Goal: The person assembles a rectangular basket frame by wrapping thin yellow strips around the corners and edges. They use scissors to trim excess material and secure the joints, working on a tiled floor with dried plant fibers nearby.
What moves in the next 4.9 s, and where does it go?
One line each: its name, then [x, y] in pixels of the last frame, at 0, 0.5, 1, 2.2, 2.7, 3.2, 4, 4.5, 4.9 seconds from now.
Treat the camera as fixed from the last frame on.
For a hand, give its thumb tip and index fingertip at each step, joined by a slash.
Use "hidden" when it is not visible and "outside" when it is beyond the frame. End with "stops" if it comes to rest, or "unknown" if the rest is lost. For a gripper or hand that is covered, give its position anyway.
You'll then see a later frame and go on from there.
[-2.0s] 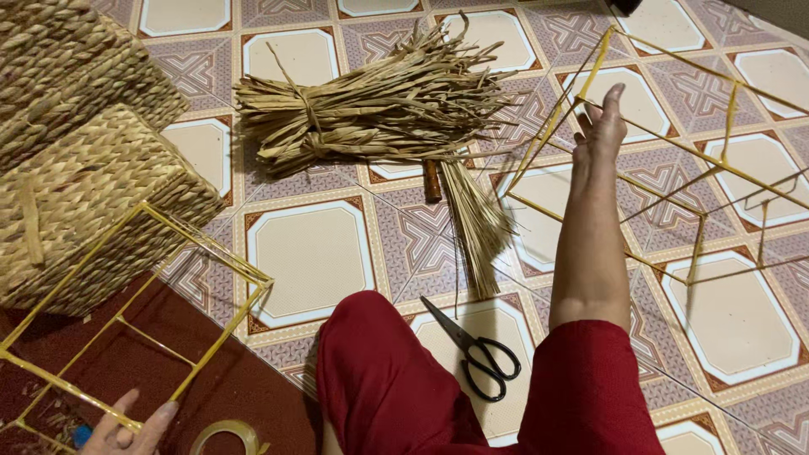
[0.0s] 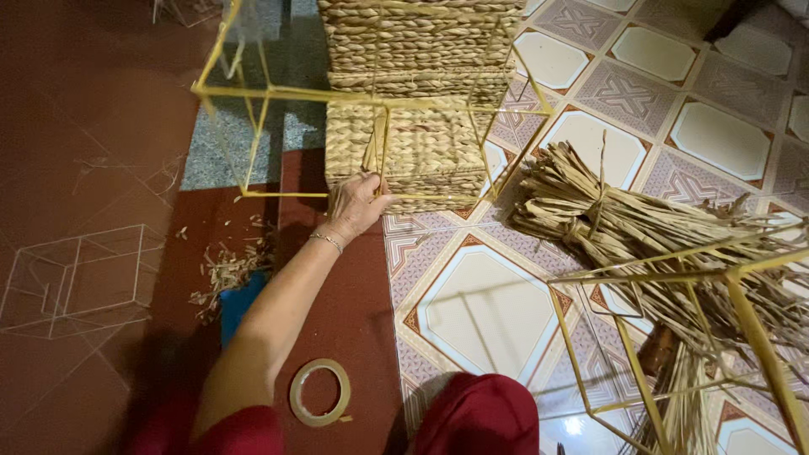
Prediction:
yellow rectangular basket frame: [369, 107] [398, 111] [389, 116] [326, 171] stops
yellow rectangular basket frame: hidden hidden [654, 336] [461, 280] [465, 279] [464, 283] [468, 290] [450, 301] [475, 306]
left hand: [392, 194]/[381, 190] [417, 184]/[404, 177] [400, 207]/[393, 188] [360, 349]/[365, 335] [361, 361]/[362, 355] [362, 379]/[367, 353] [312, 363]/[315, 368] [280, 367]/[287, 375] [320, 313]/[329, 313]

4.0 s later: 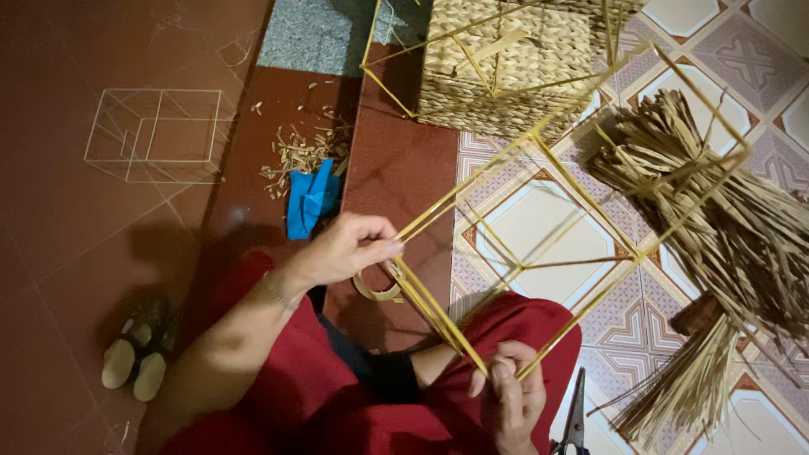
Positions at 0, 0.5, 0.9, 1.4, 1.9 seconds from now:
yellow rectangular basket frame: [487, 44] [487, 44] [487, 44] [487, 44] outside
yellow rectangular basket frame: [562, 215] [540, 222] [562, 233] [552, 250] [565, 225]
left hand: [397, 248]/[396, 254] [365, 246]/[367, 255] [409, 207]/[413, 210] [412, 225]/[419, 228] [418, 232]/[422, 234]
right hand: [504, 368]/[503, 346] [474, 371]/[472, 348] [472, 380]/[482, 343] outside outside

